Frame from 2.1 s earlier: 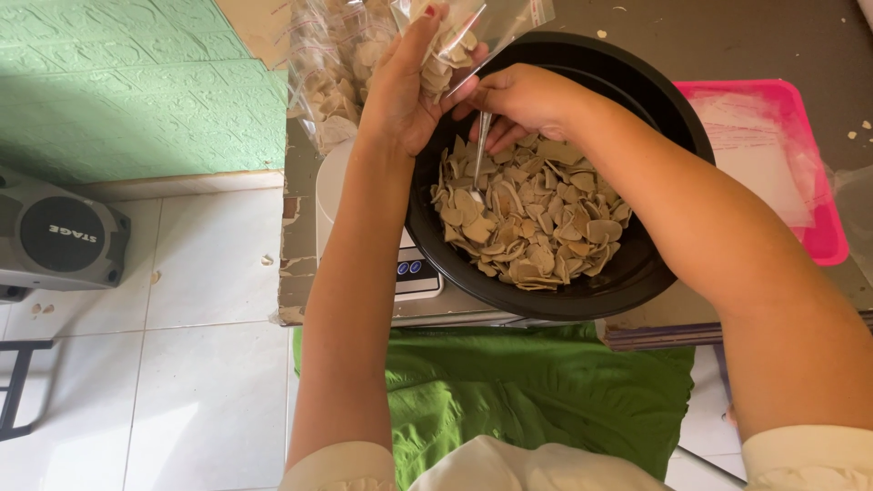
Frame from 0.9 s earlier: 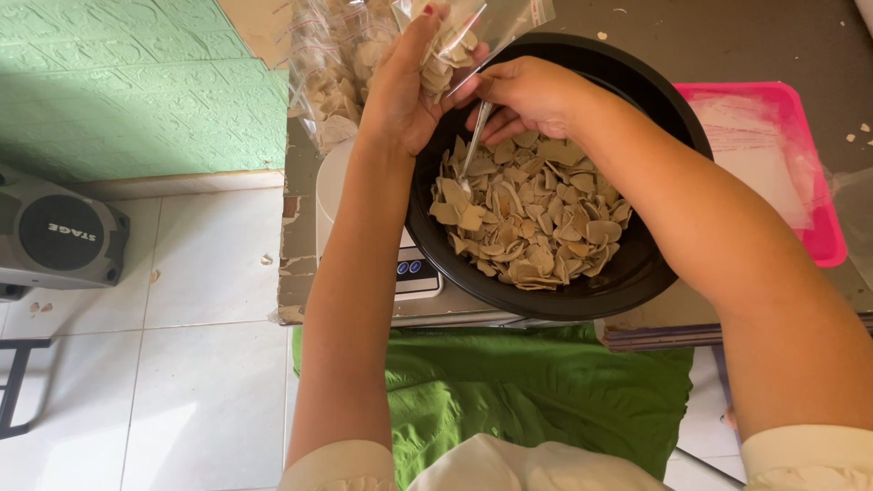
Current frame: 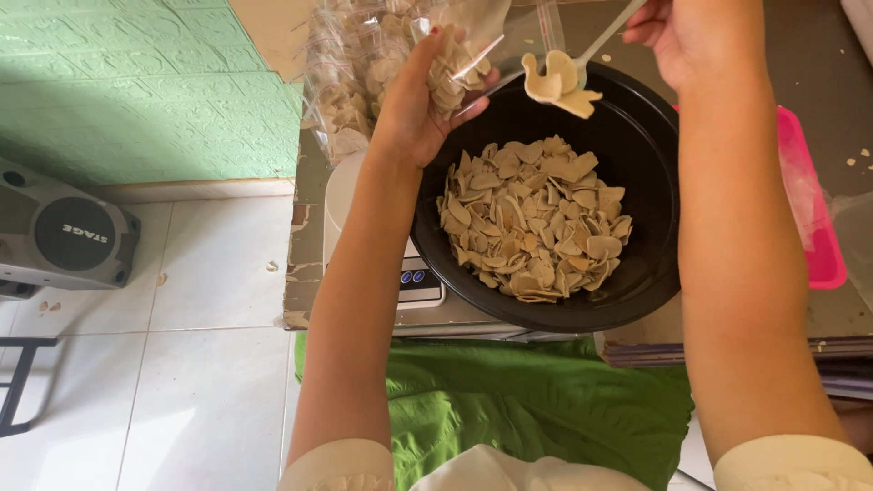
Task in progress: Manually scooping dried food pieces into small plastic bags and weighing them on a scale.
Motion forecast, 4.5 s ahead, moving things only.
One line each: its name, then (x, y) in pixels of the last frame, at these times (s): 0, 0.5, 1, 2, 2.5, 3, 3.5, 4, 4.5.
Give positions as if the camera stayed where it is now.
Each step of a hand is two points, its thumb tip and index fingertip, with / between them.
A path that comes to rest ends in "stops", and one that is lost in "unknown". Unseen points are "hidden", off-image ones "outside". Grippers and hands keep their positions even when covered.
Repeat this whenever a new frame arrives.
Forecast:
clear plastic bag of dried chips: (468, 57) (482, 64) (443, 37) (460, 53) (464, 56) stops
metal spoon: (589, 52) hidden hidden (528, 123) (501, 138) (498, 148) (496, 142) (498, 151) (495, 143)
left hand: (438, 33)/(469, 33) (456, 42)/(481, 42) (412, 25)/(436, 23) (443, 39)/(449, 36) (444, 30)/(454, 33) (442, 32)/(457, 26) stops

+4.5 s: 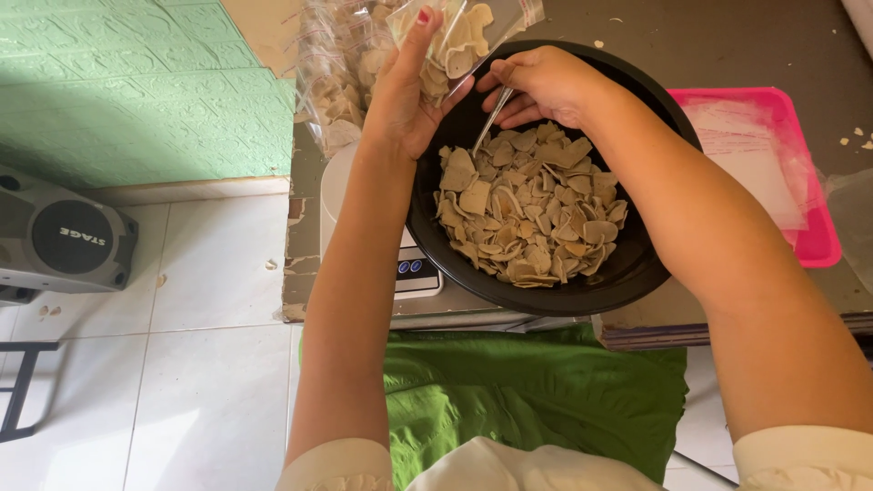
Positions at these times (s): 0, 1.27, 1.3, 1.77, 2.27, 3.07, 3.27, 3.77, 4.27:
clear plastic bag of dried chips: (456, 41) (457, 47) (457, 47) (468, 44) (419, 22) (428, 44) (427, 46) (434, 52) (432, 54)
metal spoon: (486, 131) outside outside outside (563, 8) (499, 133) (495, 159) (473, 154) (493, 167)
left hand: (426, 16)/(445, 15) (436, 27)/(450, 24) (436, 27)/(449, 24) (425, 19)/(455, 28) (370, 16)/(399, 3) (419, 23)/(434, 24) (420, 27)/(428, 24) (411, 24)/(434, 34) (408, 19)/(434, 23)
right hand: (492, 64)/(481, 87) outside outside outside outside (488, 57)/(475, 72) (469, 95)/(459, 111) (461, 95)/(457, 112) (479, 111)/(478, 136)

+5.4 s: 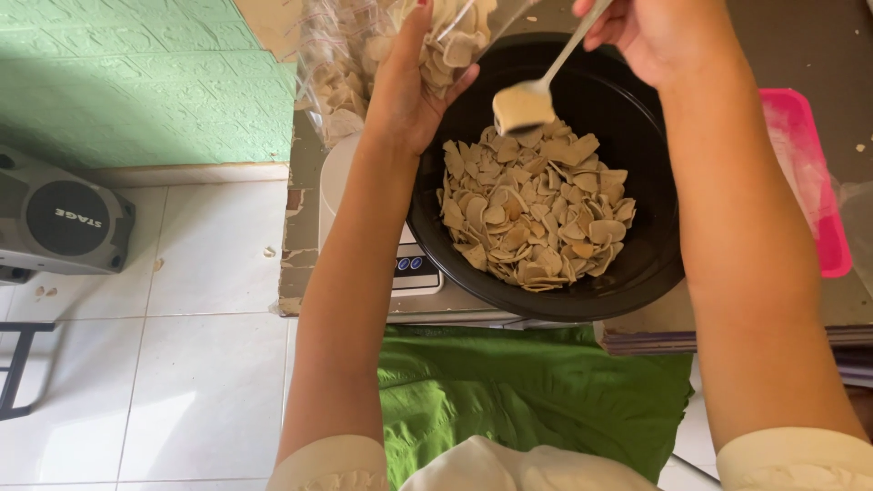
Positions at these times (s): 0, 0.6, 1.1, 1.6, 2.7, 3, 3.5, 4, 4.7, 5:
clear plastic bag of dried chips: (457, 37) (482, 39) (439, 31) (441, 38) (439, 48) stops
metal spoon: (557, 65) (557, 64) (558, 63) (526, 127) (514, 131) (517, 125) (531, 131) (526, 131) (508, 157) (518, 148)
left hand: (427, 9)/(455, 14) (454, 18)/(470, 20) (406, 4)/(432, 9) (412, 7)/(444, 8) (417, 9)/(444, 12) stops

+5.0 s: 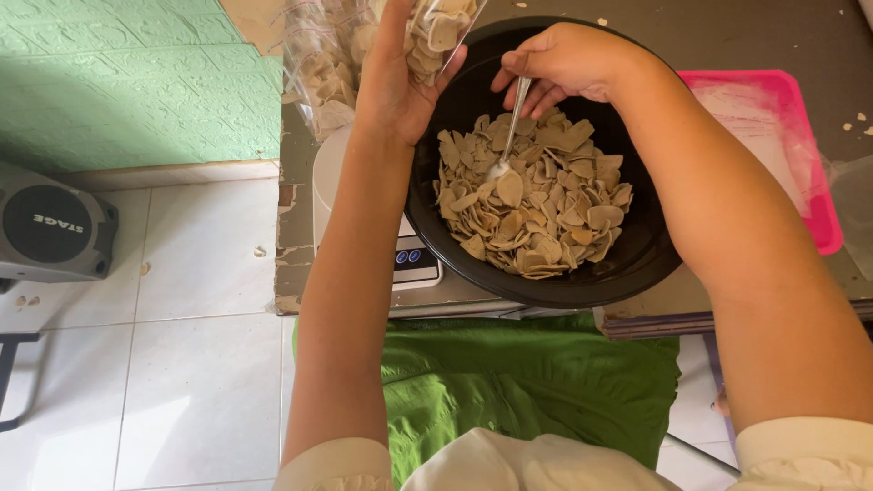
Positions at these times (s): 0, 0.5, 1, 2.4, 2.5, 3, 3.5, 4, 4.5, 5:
clear plastic bag of dried chips: (435, 30) (435, 29) (436, 17) outside outside outside (431, 9) (432, 25) stops
metal spoon: (511, 134) (519, 143) (548, 78) outside outside (499, 107) (530, 60) (587, 119) (553, 102) (515, 83)
left hand: outside outside outside outside outside outside outside/(434, 2) outside outside outside
right hand: (502, 62)/(496, 91) (503, 74)/(500, 104) outside/(530, 1) unknown

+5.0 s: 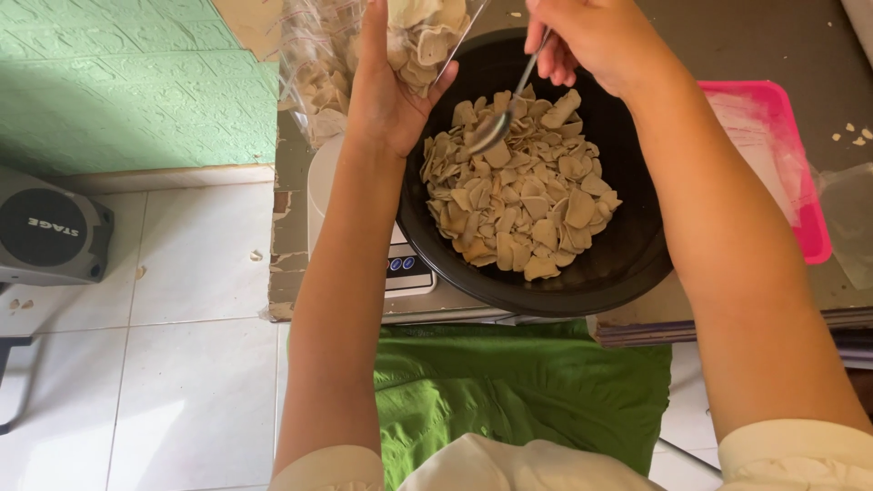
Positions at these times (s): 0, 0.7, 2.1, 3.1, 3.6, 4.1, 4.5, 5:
metal spoon: (516, 93) (486, 116) (569, 64) (470, 121) (537, 75) (506, 126) (528, 79) (520, 89)
right hand: (526, 5)/(526, 56) (483, 118)/(479, 138) (547, 30)/(554, 48) (468, 91)/(466, 118) (556, 8)/(550, 40) (515, 78)/(508, 108) (538, 4)/(536, 45) (524, 39)/(525, 71)

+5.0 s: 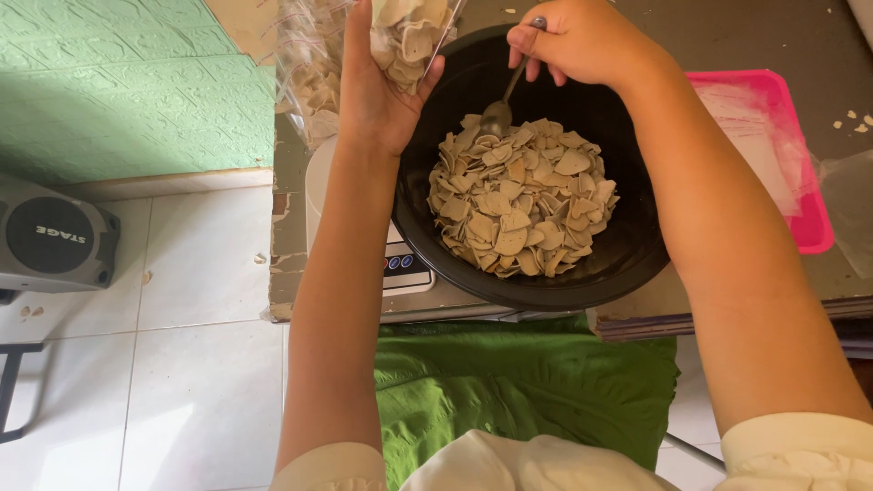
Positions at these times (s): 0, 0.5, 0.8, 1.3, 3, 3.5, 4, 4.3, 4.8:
clear plastic bag of dried chips: (409, 35) (411, 34) (410, 34) (410, 33) (426, 23) (430, 16) (405, 7) (418, 9) (436, 12)
metal spoon: (513, 85) (508, 96) (492, 114) (486, 119) hidden outside outside (522, 2) (539, 3)
left hand: (365, 1)/(405, 0) outside (362, 1)/outside (364, 0)/outside (402, 8)/(424, 7) (396, 3)/outside (366, 2)/outside (393, 5)/outside (419, 13)/(428, 1)
right hand: (515, 35)/(517, 67) (507, 46)/(509, 81) (489, 66)/(491, 102) (485, 65)/(486, 101) unknown

